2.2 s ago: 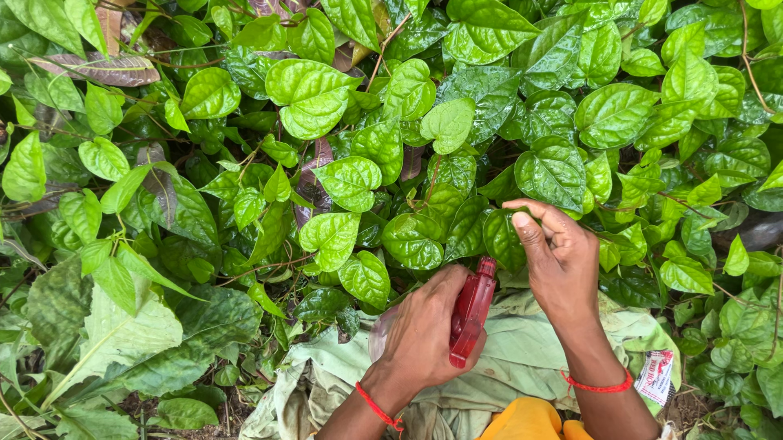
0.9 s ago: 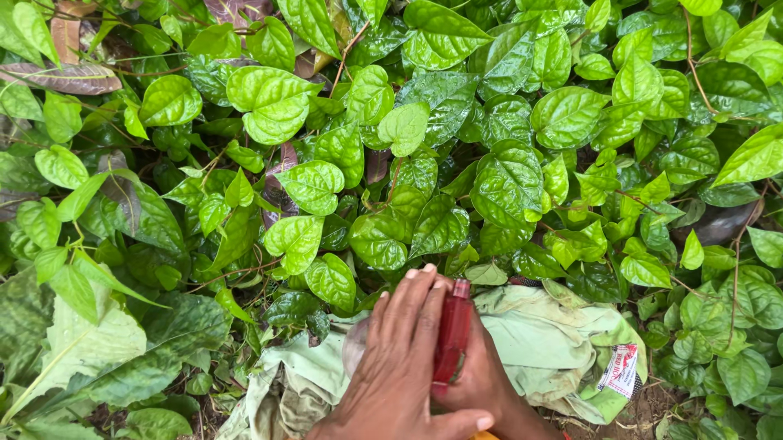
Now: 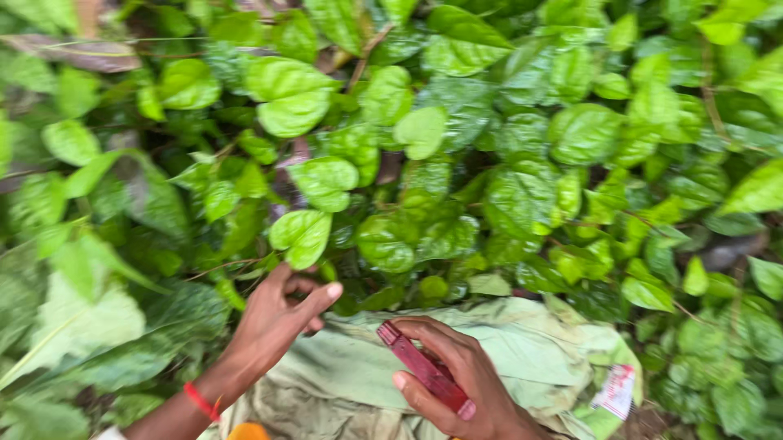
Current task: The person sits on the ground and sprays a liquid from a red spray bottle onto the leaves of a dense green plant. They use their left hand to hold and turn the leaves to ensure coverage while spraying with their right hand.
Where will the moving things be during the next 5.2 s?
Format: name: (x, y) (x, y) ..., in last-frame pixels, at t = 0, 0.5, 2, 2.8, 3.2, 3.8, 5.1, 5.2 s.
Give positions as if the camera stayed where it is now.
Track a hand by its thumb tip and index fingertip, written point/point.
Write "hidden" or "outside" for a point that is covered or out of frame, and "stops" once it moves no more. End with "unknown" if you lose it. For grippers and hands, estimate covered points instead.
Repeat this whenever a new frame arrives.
red and clear spray bottle: (428, 372) (425, 368) (440, 374) (441, 376) (444, 372) (430, 352) (477, 362) (480, 361)
small heart-shaped green leaf: (337, 270) (332, 265) (340, 296) (333, 282) (335, 285) (335, 285) hidden hidden
light green heart-shaped leaf: (300, 236) (300, 236) (300, 236) (300, 236) (300, 236) (321, 255) (288, 228) (288, 228)
left hand: (335, 289)/(314, 279) (342, 281)/(345, 275) (345, 297)/(360, 272) (338, 312)/(340, 257) (288, 283)/(297, 273) (320, 259)/(322, 247) (339, 295)/(340, 261) (368, 282)/(359, 231)
right hand: (401, 382)/(395, 331) (398, 372)/(396, 332) (427, 384)/(407, 343) (424, 383)/(408, 342) (417, 375)/(406, 338) (402, 352)/(397, 317) (458, 360)/(449, 325) (460, 356)/(451, 324)

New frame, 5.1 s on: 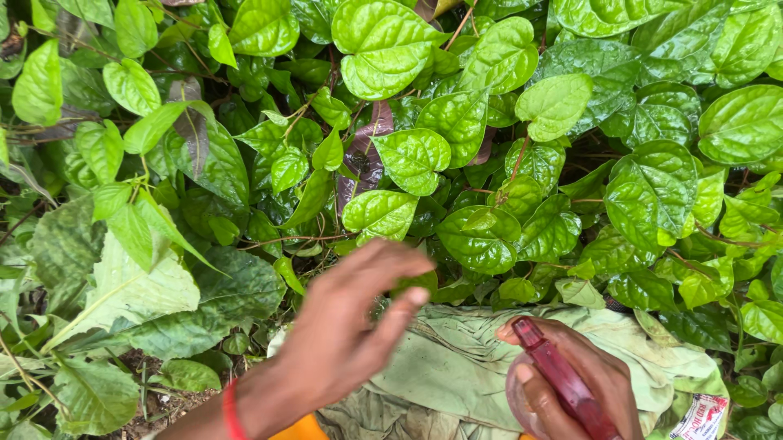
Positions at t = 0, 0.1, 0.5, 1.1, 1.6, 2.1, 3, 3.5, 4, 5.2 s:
red and clear spray bottle: (557, 383) (563, 383) (563, 380) (547, 366) (531, 361) (527, 354) (564, 349) (572, 343) (557, 343) (539, 350)
left hand: (417, 296)/(419, 254) (458, 286)/(450, 220) (484, 251)/(468, 209) (445, 283)/(469, 250) (411, 188)/(401, 172) (410, 201)/(426, 194) (428, 250)/(439, 195) (453, 223)/(470, 176) (499, 234)/(502, 190) (463, 243)/(477, 211)
right hand: (533, 376)/(522, 333) (537, 373)/(526, 333) (539, 373)/(530, 338) (513, 354)/(511, 322) (500, 358)/(496, 324) (499, 344)/(491, 312) (539, 348)/(537, 318) (547, 338)/(549, 303) (527, 336)/(529, 295) (513, 343)/(514, 305)

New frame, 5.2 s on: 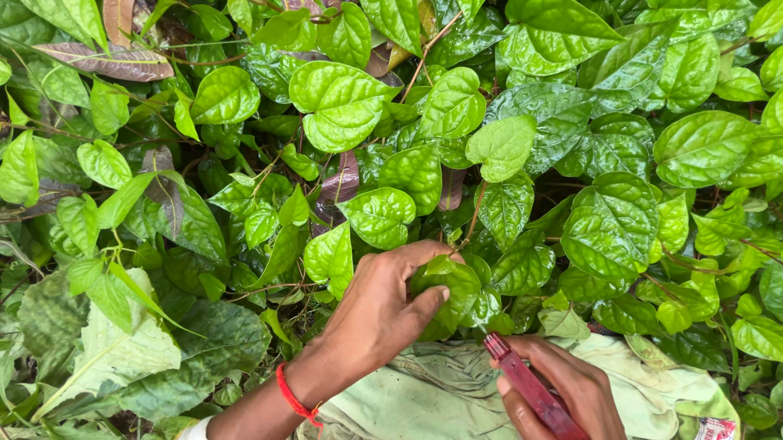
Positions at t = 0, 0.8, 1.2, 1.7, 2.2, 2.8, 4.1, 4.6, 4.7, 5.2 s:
red and clear spray bottle: (533, 391) (534, 408) (567, 396) (582, 393) (563, 390) (528, 359) (693, 16) (676, 27) (669, 34) (690, 44)
left hand: (441, 292)/(453, 259) (429, 296)/(429, 241) (414, 284)/(400, 245) (393, 254)/(394, 196) (432, 203)/(420, 169) (416, 185)/(401, 197) outside outside outside outside
right hand: (507, 385)/(505, 345) (512, 407)/(499, 363) (530, 387)/(517, 353) (551, 386)/(542, 349) (535, 383)/(526, 347) (491, 349)/(476, 312) outside outside outside outside

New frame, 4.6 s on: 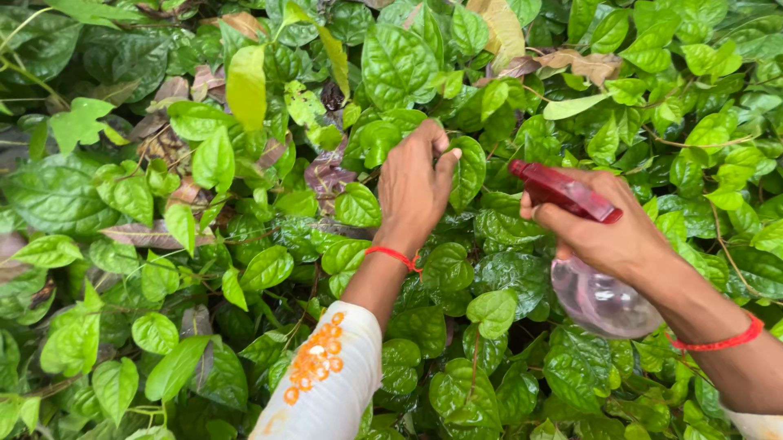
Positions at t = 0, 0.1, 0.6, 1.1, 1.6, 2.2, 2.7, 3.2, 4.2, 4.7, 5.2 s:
red and clear spray bottle: (587, 251) (584, 253) (600, 259) (628, 275) (636, 288) (644, 292) (619, 321) (584, 335) (522, 263) (534, 294) (515, 346)
left hand: (456, 149)/(437, 146) (462, 142)/(445, 141) (479, 138)/(451, 128) (479, 211)/(461, 181) (520, 209)/(484, 199) (487, 185)/(471, 191) (453, 272)/(435, 251) (440, 277)/(456, 232) (393, 179)/(370, 168) (383, 215)/(392, 165) (303, 298)/(284, 269)
right hand: (533, 210)/(524, 204) (530, 212)/(525, 203) (548, 224)/(541, 213) (579, 253)/(569, 230) (582, 267)/(572, 240) (590, 272)/(587, 253) (569, 316)/(556, 287) (538, 334)/(529, 288) (476, 258)/(475, 235) (484, 284)/(481, 265) (466, 351)/(451, 314)

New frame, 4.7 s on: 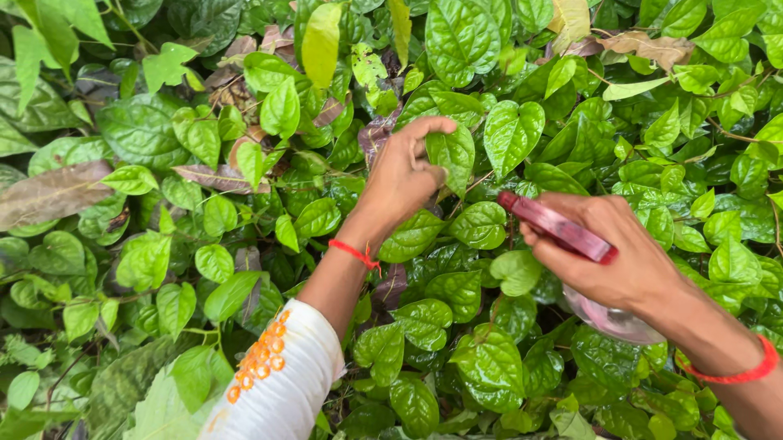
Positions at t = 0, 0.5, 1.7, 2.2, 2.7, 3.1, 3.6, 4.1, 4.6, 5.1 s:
red and clear spray bottle: (581, 259) (559, 301) (520, 366) (513, 387) outside outside outside outside outside outside
light green heart-shaped leaf: (379, 351) (379, 351) (379, 351) (379, 351) (379, 351) (379, 351) (379, 351) (379, 351) (379, 351) (387, 366)
left hand: (438, 177)/(452, 130) (360, 238)/(346, 209) (385, 232)/(379, 236) (382, 255)/(374, 223) (359, 346)/(323, 298) (327, 338)/(330, 323) (320, 335)/(333, 314) (324, 335)/(339, 327) (367, 376)/(336, 352) (395, 378)/(380, 352)
right hand: (533, 245)/(530, 230) (511, 300)/(497, 268) (487, 360)/(485, 337) (482, 385)/(476, 362) outside/(446, 422) outside/(421, 429) outside/(415, 424) outside/(418, 439) outside outside

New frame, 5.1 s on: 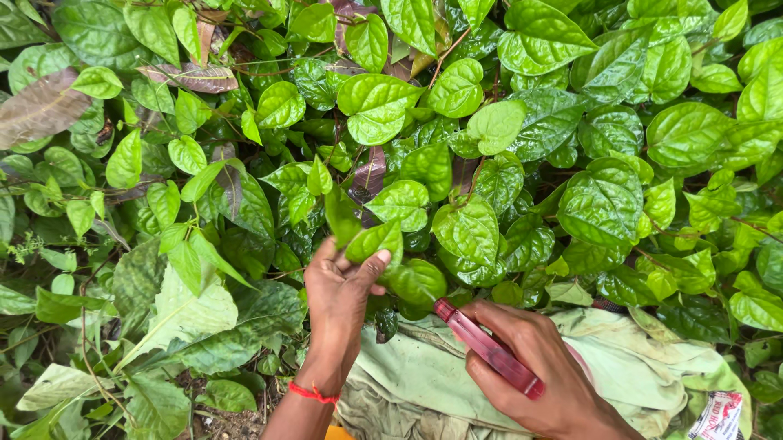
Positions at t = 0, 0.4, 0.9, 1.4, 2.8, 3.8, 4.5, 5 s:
red and clear spray bottle: (495, 351) (494, 362) (512, 375) (507, 378) (497, 384) (470, 405) (421, 406) (430, 384)
small heart-shaped green leaf: (417, 282) (417, 282) (417, 282) (408, 290) (392, 292) stops
sprig of pointed green leaves: (190, 257) (190, 257) (190, 257) (190, 257) (192, 261) (217, 256) (273, 290) (273, 295)
left hand: (386, 253)/(371, 232) (371, 260)/(375, 230) (379, 284)/(341, 250) (410, 279)/(401, 295) (136, 266)/(205, 239) (155, 252)/(219, 223) (241, 286)/(266, 260) (235, 300)/(268, 270)
right hand: (473, 366)/(477, 308) (474, 377)/(477, 316) (487, 383)/(483, 333) (485, 390)/(477, 336) (472, 393)/(450, 335) (453, 426)/(422, 354) (397, 429)/(368, 380) (401, 405)/(381, 354)

